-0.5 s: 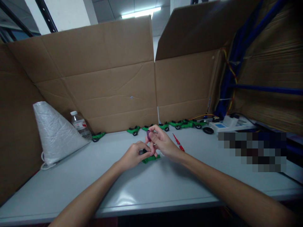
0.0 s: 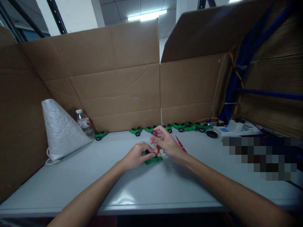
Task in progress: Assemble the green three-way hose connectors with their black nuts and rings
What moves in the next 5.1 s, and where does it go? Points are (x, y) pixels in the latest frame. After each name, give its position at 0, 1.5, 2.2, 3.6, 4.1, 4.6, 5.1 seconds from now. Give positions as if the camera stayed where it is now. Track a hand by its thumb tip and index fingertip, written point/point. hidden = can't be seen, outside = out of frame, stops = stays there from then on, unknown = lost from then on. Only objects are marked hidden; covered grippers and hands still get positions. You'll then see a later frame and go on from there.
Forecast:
left hand: (156, 156)/(155, 157) (156, 155)/(154, 159) (155, 155)/(153, 158) (156, 158)/(154, 158) (155, 157)/(154, 157) (156, 155)/(150, 156) (156, 163)/(157, 163)
right hand: (152, 135)/(154, 134) (151, 137)/(150, 138) (150, 137)/(150, 139) (152, 136)/(148, 134) (151, 137)/(148, 137) (150, 136)/(150, 135) (151, 138)/(148, 140)

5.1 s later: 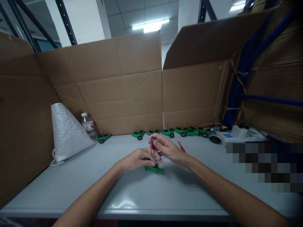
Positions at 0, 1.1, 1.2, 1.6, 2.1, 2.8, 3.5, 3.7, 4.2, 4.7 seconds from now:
left hand: (157, 167)/(158, 168) (156, 164)/(159, 165) (155, 166)/(159, 167) (157, 165)/(157, 166) (159, 165)/(154, 164) (155, 163)/(158, 165) (158, 166)/(153, 165) (159, 166)/(153, 164) (155, 163)/(159, 165) (157, 163)/(156, 164)
right hand: (153, 142)/(150, 144) (154, 140)/(150, 144) (153, 142)/(150, 146) (153, 142)/(152, 147) (151, 143)/(152, 149) (154, 146)/(151, 150) (151, 143)/(151, 147) stops

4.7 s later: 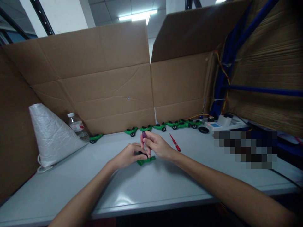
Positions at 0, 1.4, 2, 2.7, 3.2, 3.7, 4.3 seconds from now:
green three-way hose connector: (145, 160) (143, 155) (143, 155) (142, 153) (142, 152) (140, 147) (140, 144)
screwdriver with blue and red handle: (144, 141) (157, 134) (157, 142) (156, 148) (156, 154) (154, 152) (154, 152)
left hand: (149, 158)/(149, 159) (146, 151)/(146, 151) (146, 152)/(146, 150) (144, 160)/(143, 152) (139, 158)/(145, 151) (137, 152)/(142, 145) (139, 147)/(142, 139)
right hand: (142, 139)/(143, 144) (152, 134)/(152, 129) (152, 139)/(151, 136) (150, 145)/(150, 143) (151, 146)/(152, 146) (149, 146)/(151, 145) (145, 142)/(143, 141)

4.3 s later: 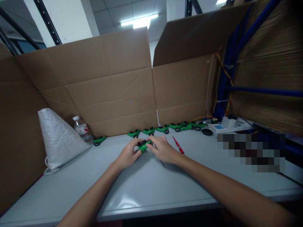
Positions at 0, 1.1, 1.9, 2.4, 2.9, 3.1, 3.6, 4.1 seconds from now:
left hand: (142, 150)/(145, 142) (141, 146)/(143, 138) (142, 146)/(144, 138) (141, 149)/(145, 142) (142, 147)/(143, 137) (142, 146)/(141, 133) stops
right hand: (148, 145)/(146, 143) (148, 144)/(150, 143) (149, 142)/(150, 141) (147, 146)/(148, 145) (150, 140)/(147, 138) (151, 140)/(147, 138) (150, 141)/(146, 140) (151, 140)/(148, 137)

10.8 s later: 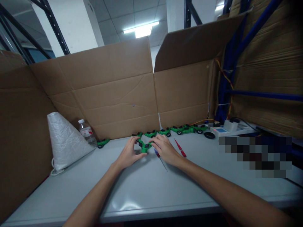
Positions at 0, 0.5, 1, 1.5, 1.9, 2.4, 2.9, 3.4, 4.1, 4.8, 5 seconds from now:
green three-way hose connector: (144, 146) (144, 148) (131, 144) (126, 144) (127, 146) (124, 144) (123, 141) (124, 141) (124, 140) stops
left hand: (146, 155)/(142, 139) (145, 155)/(143, 140) (134, 149)/(130, 138) (129, 146)/(123, 142) (129, 148)/(122, 146) (126, 145)/(120, 142) (124, 143)/(121, 137) (124, 143)/(122, 138) (127, 143)/(123, 141) (132, 138)/(131, 142) (131, 137)/(131, 141)
right hand: (152, 143)/(149, 144) (152, 145)/(150, 143) (153, 148)/(151, 146) (152, 150)/(152, 149) (152, 150)/(151, 149) (151, 150)/(151, 149) (161, 135)/(158, 135) (163, 137)/(161, 138) (161, 147)/(162, 144) (164, 149)/(161, 146) (164, 148)/(161, 146)

